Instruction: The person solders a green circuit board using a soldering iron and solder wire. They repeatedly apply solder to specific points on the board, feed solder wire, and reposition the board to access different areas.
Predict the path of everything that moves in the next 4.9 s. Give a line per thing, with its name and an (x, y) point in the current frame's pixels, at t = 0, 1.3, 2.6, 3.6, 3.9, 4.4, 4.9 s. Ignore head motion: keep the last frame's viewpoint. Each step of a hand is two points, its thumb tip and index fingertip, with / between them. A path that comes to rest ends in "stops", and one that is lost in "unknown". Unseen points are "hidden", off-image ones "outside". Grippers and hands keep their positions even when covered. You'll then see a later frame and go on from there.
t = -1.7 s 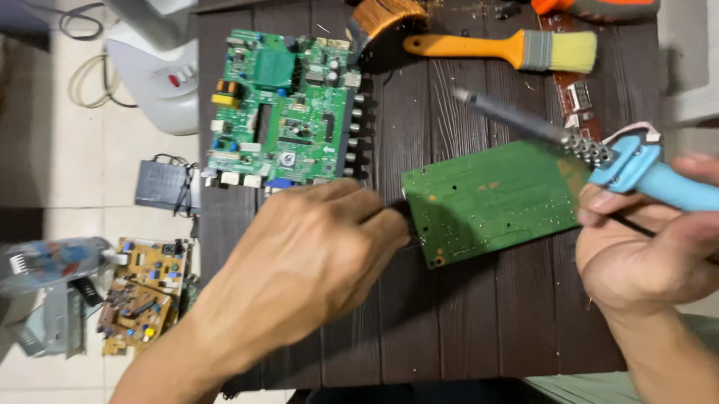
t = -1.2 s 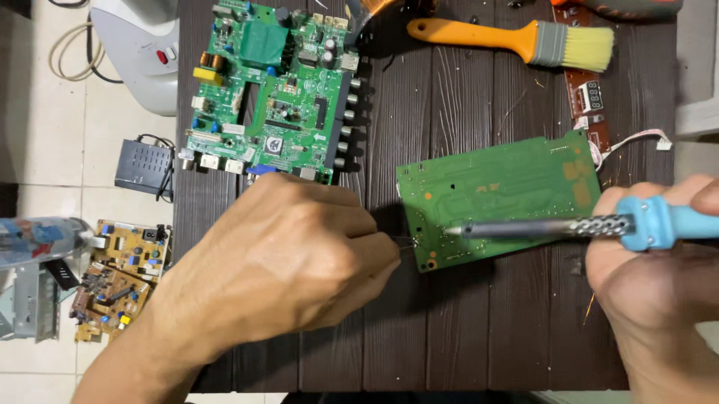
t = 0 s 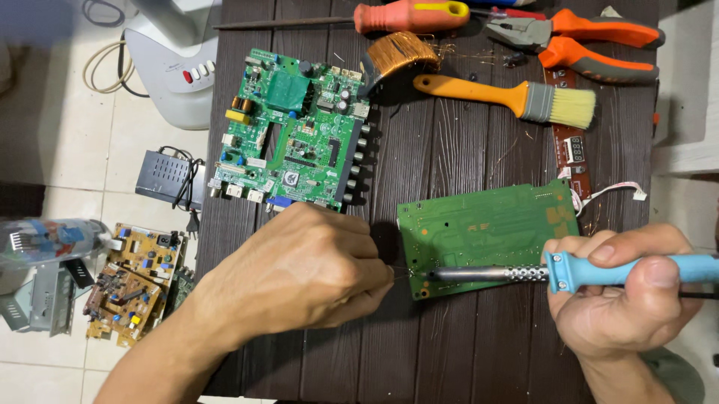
right hand: (657, 259)/(608, 260) (641, 255)/(597, 255) (654, 260)/(605, 258) stops

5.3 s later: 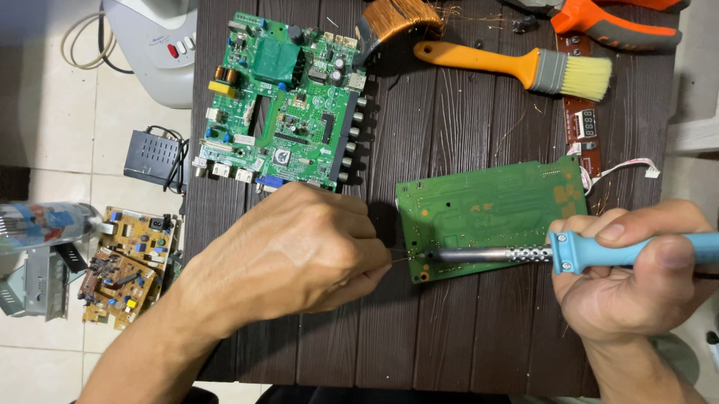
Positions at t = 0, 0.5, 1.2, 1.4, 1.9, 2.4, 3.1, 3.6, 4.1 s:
thin copper wire: (399, 259) (399, 260) (410, 281) (412, 281) (409, 279) stops
left hand: (384, 260)/(342, 267) (384, 261)/(341, 267) (397, 296)/(377, 328) (411, 312)/(389, 340) (410, 304)/(391, 332) (413, 299)/(393, 318) (415, 300)/(393, 315) (413, 292)/(391, 320) (412, 291)/(392, 316)
right hand: (676, 240)/(613, 241) (677, 238)/(614, 242) (688, 241)/(617, 246) (690, 247)/(620, 249) stops

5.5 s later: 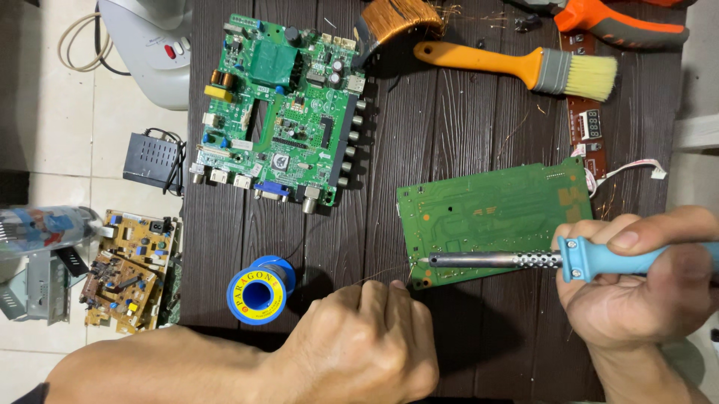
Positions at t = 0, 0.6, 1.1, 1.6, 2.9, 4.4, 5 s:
blue soldering iron: (570, 259) (580, 257) (582, 257) (583, 256) outside outside outside
plain green circuit board: (495, 223) (495, 223) (495, 223) (495, 223) (495, 223) (529, 200) (496, 226)
thin copper wire: (408, 279) (408, 278) (409, 277) (409, 276) (356, 297) hidden hidden
left hand: (413, 296)/(393, 319) (410, 299)/(392, 331) (406, 299)/(390, 328) (411, 298)/(394, 311) (337, 341)/(330, 340) (462, 276)/(498, 161) (416, 298)/(488, 170)
right hand: (695, 249)/(629, 249) (708, 257)/(639, 255) (702, 255)/(642, 267) (701, 255)/(644, 259) outside outside outside

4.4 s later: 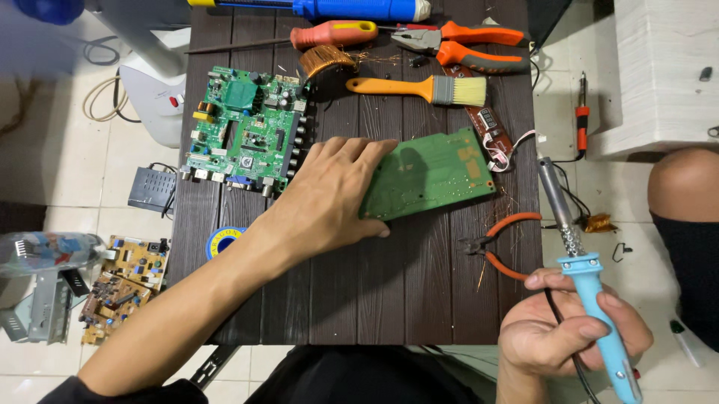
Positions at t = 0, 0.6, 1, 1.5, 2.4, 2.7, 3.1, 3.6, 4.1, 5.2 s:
blue soldering iron: (580, 265) (553, 269) (557, 266) (558, 264) (572, 270) (571, 270) (574, 273) (570, 274) (575, 276) (579, 281)
plain green circuit board: (425, 176) (404, 196) (404, 203) (397, 204) (397, 204) (390, 214) stops
blue solder wire spool: (225, 242) (225, 242) (225, 242) (225, 242) (225, 242) (225, 242) (225, 242) (225, 242) (225, 242) (227, 262)
thin copper wire: hidden hidden hidden hidden (331, 272) (323, 282) (321, 276) (321, 273) (311, 290) (311, 290)
left hand: (385, 238)/(393, 147) (351, 258)/(383, 151) (376, 244)/(369, 167) (355, 284)/(330, 264) (328, 284)/(316, 282) (311, 301)/(303, 297) (309, 284)/(297, 269) (323, 284)/(317, 258) (284, 287)/(283, 272) (242, 272)/(229, 243)
right hand: (597, 324)/(604, 303) (585, 314)/(583, 300) (590, 313)/(584, 287) (594, 309)/(596, 286) (607, 325)/(602, 290) (603, 327)/(569, 297) (604, 332)/(562, 305) (601, 337)/(565, 307) (605, 342)/(571, 299) (611, 344)/(565, 305)

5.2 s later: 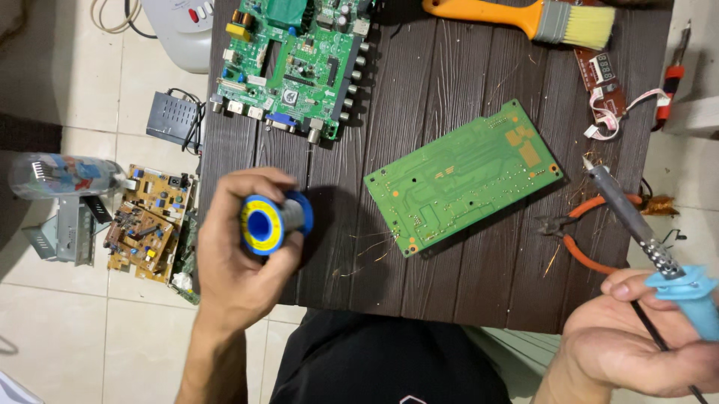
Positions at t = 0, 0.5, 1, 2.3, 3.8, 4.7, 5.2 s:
blue soldering iron: (681, 284) (648, 269) (643, 257) (622, 300) (579, 278) (561, 271) (560, 268)
blue solder wire spool: (274, 222) (301, 221) (317, 197) hidden hidden hidden hidden
left hand: (290, 235)/(277, 200) (341, 200)/(350, 189) (357, 189)/(363, 185) (356, 188)/(352, 181) (394, 222)/(407, 214) (399, 214)/(367, 234) (401, 214)/(370, 232)
right hand: (716, 364)/(649, 306) (705, 344)/(684, 290) (703, 334)/(681, 281) outside/(674, 304) (691, 329)/(641, 281) (663, 313)/(615, 272) (661, 308)/(615, 269)

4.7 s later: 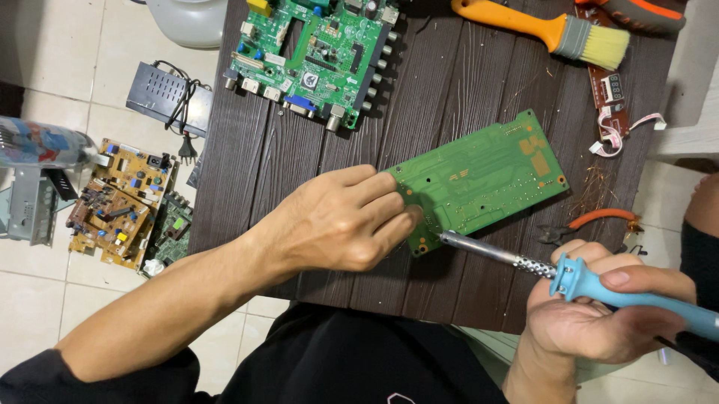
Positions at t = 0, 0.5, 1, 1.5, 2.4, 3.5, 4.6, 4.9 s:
right hand: (670, 322)/(619, 280) (669, 316)/(619, 278) (666, 310)/(616, 278) (664, 312)/(618, 277) (663, 309)/(616, 278) (662, 308)/(617, 277) (665, 311)/(619, 277) (668, 311)/(620, 276)

